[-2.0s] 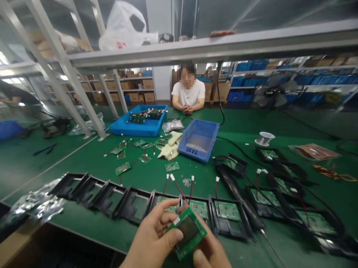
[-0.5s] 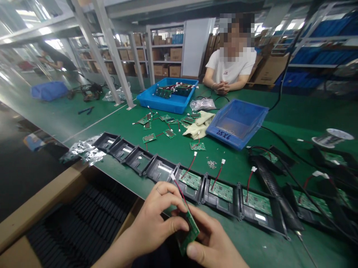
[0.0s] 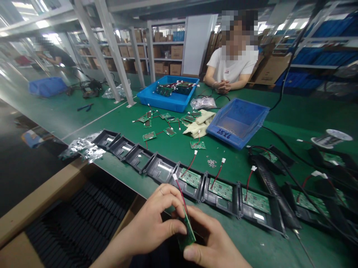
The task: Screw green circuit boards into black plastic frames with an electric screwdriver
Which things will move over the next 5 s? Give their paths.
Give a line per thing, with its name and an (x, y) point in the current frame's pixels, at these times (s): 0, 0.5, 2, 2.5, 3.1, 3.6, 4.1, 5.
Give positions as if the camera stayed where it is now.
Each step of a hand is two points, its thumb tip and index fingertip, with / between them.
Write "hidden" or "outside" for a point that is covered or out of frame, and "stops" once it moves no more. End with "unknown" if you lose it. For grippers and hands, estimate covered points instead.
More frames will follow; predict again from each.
green circuit board with red wire: (186, 232) (186, 239) hidden (182, 212) (182, 202) (159, 163) stops
left hand: (193, 228)/(183, 222) (188, 229)/(182, 228) (91, 159)/(91, 156) (145, 176)/(151, 176) (163, 184)/(165, 186) (158, 179)/(163, 182) stops
right hand: (186, 262)/(170, 209) (194, 267)/(166, 221) unknown

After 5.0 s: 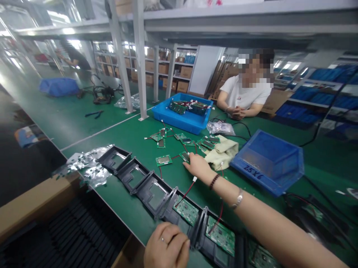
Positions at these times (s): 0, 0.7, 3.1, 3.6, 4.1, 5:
green circuit board with red wire: (186, 157) outside hidden hidden (172, 260) (160, 189)
left hand: (181, 235)/(188, 241) outside/(233, 245) (123, 206)/(116, 208) (126, 184)/(125, 177) (174, 249)/(179, 229) (153, 202)/(152, 208)
right hand: (184, 161)/(187, 157) outside unknown

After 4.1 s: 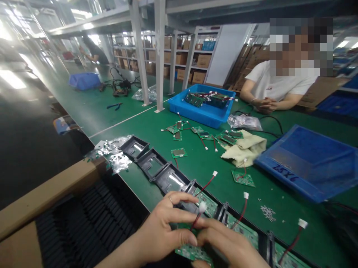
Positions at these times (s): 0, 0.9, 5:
green circuit board with red wire: (193, 246) (176, 178) hidden
left hand: (198, 236)/(199, 219) (172, 190)/(170, 196) unknown
right hand: (199, 253)/(192, 246) (177, 184)/(179, 188) outside/(355, 244)

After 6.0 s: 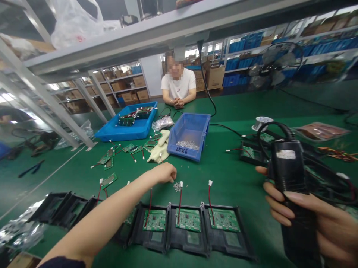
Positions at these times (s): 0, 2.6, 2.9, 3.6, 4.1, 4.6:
black electric screwdriver: (294, 199) outside outside (324, 227) (341, 241) (348, 234)
left hand: (177, 181)/(175, 180) (233, 249)/(227, 221) (235, 259)/(230, 222) (239, 245)/(234, 227) (236, 254)/(235, 229) (171, 188)/(176, 180)
right hand: (281, 194)/(264, 174) outside (337, 219)/outside (288, 221)/(304, 197) (258, 220)/(273, 186) outside/(354, 186)

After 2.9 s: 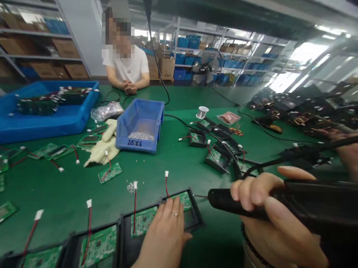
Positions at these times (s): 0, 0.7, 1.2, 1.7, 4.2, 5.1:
black electric screwdriver: (285, 203) (256, 202) (266, 211) (258, 194) (304, 262) (240, 233)
left hand: (188, 236)/(183, 205) (191, 226)/(187, 209) (189, 231)/(187, 209) (122, 195)/(128, 183) (185, 263)/(189, 251) (191, 232)/(191, 228)
right hand: (260, 190)/(282, 170) (232, 203)/(240, 177) (209, 210)/(220, 172) (267, 180)/(259, 157) (306, 240)/(333, 204) (180, 215)/(191, 191)

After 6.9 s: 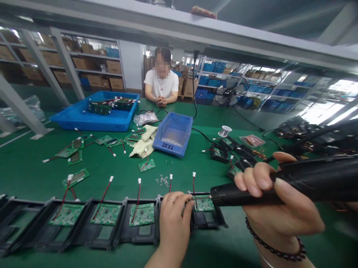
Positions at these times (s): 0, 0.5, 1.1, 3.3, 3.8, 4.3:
black electric screwdriver: (282, 186) (322, 193) (288, 186) hidden hidden hidden
left hand: (185, 197)/(191, 197) (210, 224)/(210, 208) (206, 224)/(209, 223) (163, 179)/(161, 176) (158, 171)/(162, 169) (181, 230)/(186, 234)
right hand: (278, 178)/(277, 155) (271, 181)/(286, 165) (238, 179)/(251, 172) unknown

